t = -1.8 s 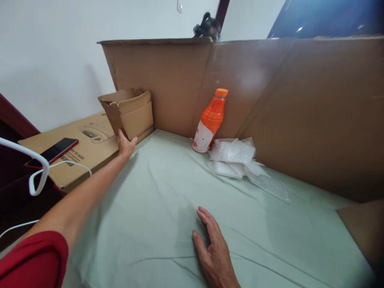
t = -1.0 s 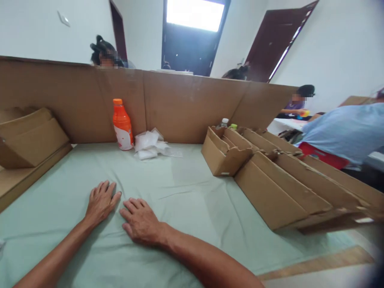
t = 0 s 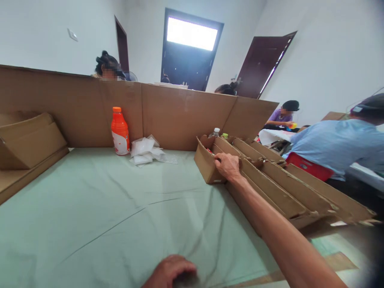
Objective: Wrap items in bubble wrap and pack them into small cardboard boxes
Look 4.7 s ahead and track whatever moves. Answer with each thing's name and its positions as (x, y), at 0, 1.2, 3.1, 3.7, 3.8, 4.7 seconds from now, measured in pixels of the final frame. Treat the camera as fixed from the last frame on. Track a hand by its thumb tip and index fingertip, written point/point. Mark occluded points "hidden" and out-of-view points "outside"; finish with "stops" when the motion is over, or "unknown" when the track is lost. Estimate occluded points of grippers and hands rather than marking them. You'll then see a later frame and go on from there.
small cardboard box with snack packets: (215, 162) (162, 190) (116, 172) (112, 173) stops
bubble wrap sheet: hidden hidden (169, 203) (165, 225) (166, 229) (160, 239)
left hand: outside/(199, 277) (129, 207)/(125, 190) (103, 194)/(91, 184) (152, 261)/(158, 227) (155, 249)/(159, 223) (148, 256)/(153, 236)
right hand: (216, 160)/(214, 160) (182, 200)/(175, 196) (194, 234)/(181, 217) (178, 239)/(176, 244) (186, 236)/(182, 234) (178, 257)/(170, 248)

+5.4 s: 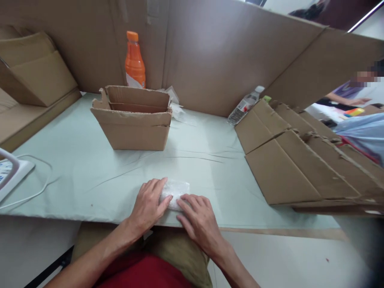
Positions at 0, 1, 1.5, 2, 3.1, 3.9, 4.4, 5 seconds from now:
small cardboard box with snack packets: (135, 120) (135, 120) (130, 117) (118, 110) (178, 159) (172, 155) (144, 142) (10, 82)
bubble wrap sheet: (176, 194) (173, 195) (181, 144) (115, 121) (171, 166) (171, 166) (171, 166) hidden
left hand: (166, 195)/(167, 181) (119, 124)/(115, 94) (110, 143)/(111, 126) (108, 142)/(100, 121) (142, 211)/(140, 180) (145, 189)/(122, 157) (130, 180)/(108, 143) (39, 126)/outside
right hand: (183, 208)/(178, 201) (178, 195)/(174, 197) (197, 157)/(196, 153) (136, 127)/(137, 134) (197, 168)/(200, 168) (193, 169)/(195, 159) (172, 164)/(177, 152) (125, 131)/(137, 115)

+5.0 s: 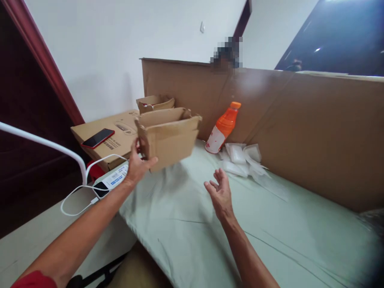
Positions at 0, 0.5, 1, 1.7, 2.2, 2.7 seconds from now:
small cardboard box with snack packets: (168, 138) (145, 130) (127, 125) (147, 135) (163, 144) (163, 144)
right hand: (206, 182)/(218, 169) (201, 190)/(208, 180) (200, 192)/(204, 180) outside unknown

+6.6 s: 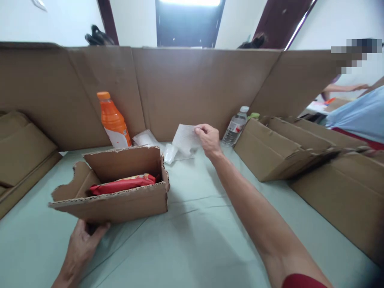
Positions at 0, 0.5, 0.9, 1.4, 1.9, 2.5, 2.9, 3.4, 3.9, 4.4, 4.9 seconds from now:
small cardboard box with red packets: (114, 188) (122, 185) (118, 188) (120, 187) (119, 186) (122, 185) (111, 200) stops
bubble wrap sheet: (186, 139) (181, 198) (193, 241) (193, 241) (193, 241) (193, 241) (193, 241) (193, 241) (190, 221) (228, 199) (208, 266)
bubble wrap sheet: hidden (177, 184) (177, 184) (177, 184) (186, 155) (221, 170) outside hidden outside hidden hidden
left hand: (107, 218)/(97, 213) (106, 220)/(99, 209) (101, 224)/(92, 221) (100, 222)/(96, 214) (101, 219)/(97, 215) (91, 221)/(86, 206) outside/(130, 260) outside outside outside outside
right hand: (198, 126)/(196, 128) (199, 198)/(193, 199) (190, 219)/(184, 207) (165, 215)/(160, 189) (198, 169)/(190, 165) (234, 173)/(232, 158) outside/(246, 256) outside (192, 206)/(196, 206) (236, 196)/(236, 189) (217, 245)/(218, 218)

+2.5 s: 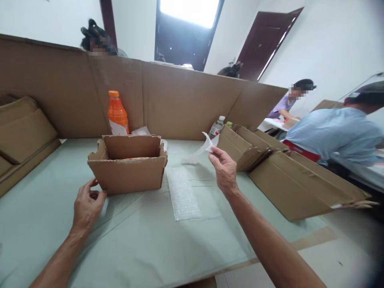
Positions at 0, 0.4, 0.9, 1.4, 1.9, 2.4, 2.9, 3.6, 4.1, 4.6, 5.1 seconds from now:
bubble wrap sheet: (183, 193) (183, 193) (183, 193) (179, 193) (204, 167) (189, 218) (191, 211) (191, 208) (186, 213) (185, 225) (176, 230)
bubble wrap sheet: (201, 150) (205, 197) (202, 227) (196, 260) (196, 238) (196, 271) (204, 251) (198, 224) (192, 226) (190, 233) (180, 236)
left hand: (105, 188)/(99, 180) (139, 220)/(142, 204) (179, 252)/(191, 256) outside/(186, 281) (175, 274)/(193, 264) (171, 278)/(188, 271) (177, 245)/(187, 246) (175, 244)/(187, 234) (177, 230)/(183, 219) (174, 234)/(179, 222) (171, 244)/(161, 214)
right hand: (210, 156)/(210, 148) (213, 226)/(213, 206) (218, 266)/(209, 260) (181, 185)/(184, 184) (209, 168)/(210, 167) (196, 207)/(198, 191) (212, 216)/(212, 207) (195, 237)/(188, 236) (197, 245)/(189, 237) (201, 242)/(194, 231) (189, 240)/(184, 232)

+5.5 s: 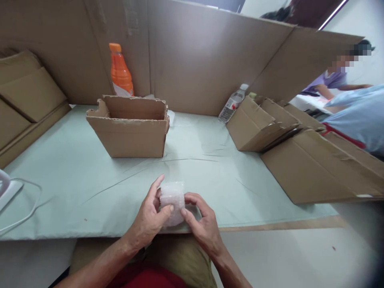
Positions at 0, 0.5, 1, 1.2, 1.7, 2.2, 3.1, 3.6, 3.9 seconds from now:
small cardboard box with red packets: (130, 127) (130, 127) (130, 127) (135, 125) (136, 127) (135, 126) (141, 128) (182, 147) (151, 135)
bubble wrap sheet: (172, 202) (176, 203) (174, 190) (185, 174) (145, 99) (128, 114) (131, 116) stops
bubble wrap sheet: (172, 204) (176, 205) (174, 190) (185, 174) (142, 98) (126, 114) (131, 116) stops
left hand: (174, 206)/(163, 177) (172, 213)/(170, 185) (127, 142)/(122, 114) (111, 134)/(115, 118) (111, 146)/(115, 138) (111, 145)/(115, 138) (112, 143)/(95, 124) (143, 173)/(137, 148) (117, 170)/(103, 150)
right hand: (183, 208)/(182, 197) (182, 202)/(179, 194) (180, 186)/(184, 190) (192, 172)/(193, 173) (150, 100)/(157, 102) (132, 118)/(134, 113) (167, 135)/(171, 127) (195, 163)/(200, 158) (172, 152)/(174, 146)

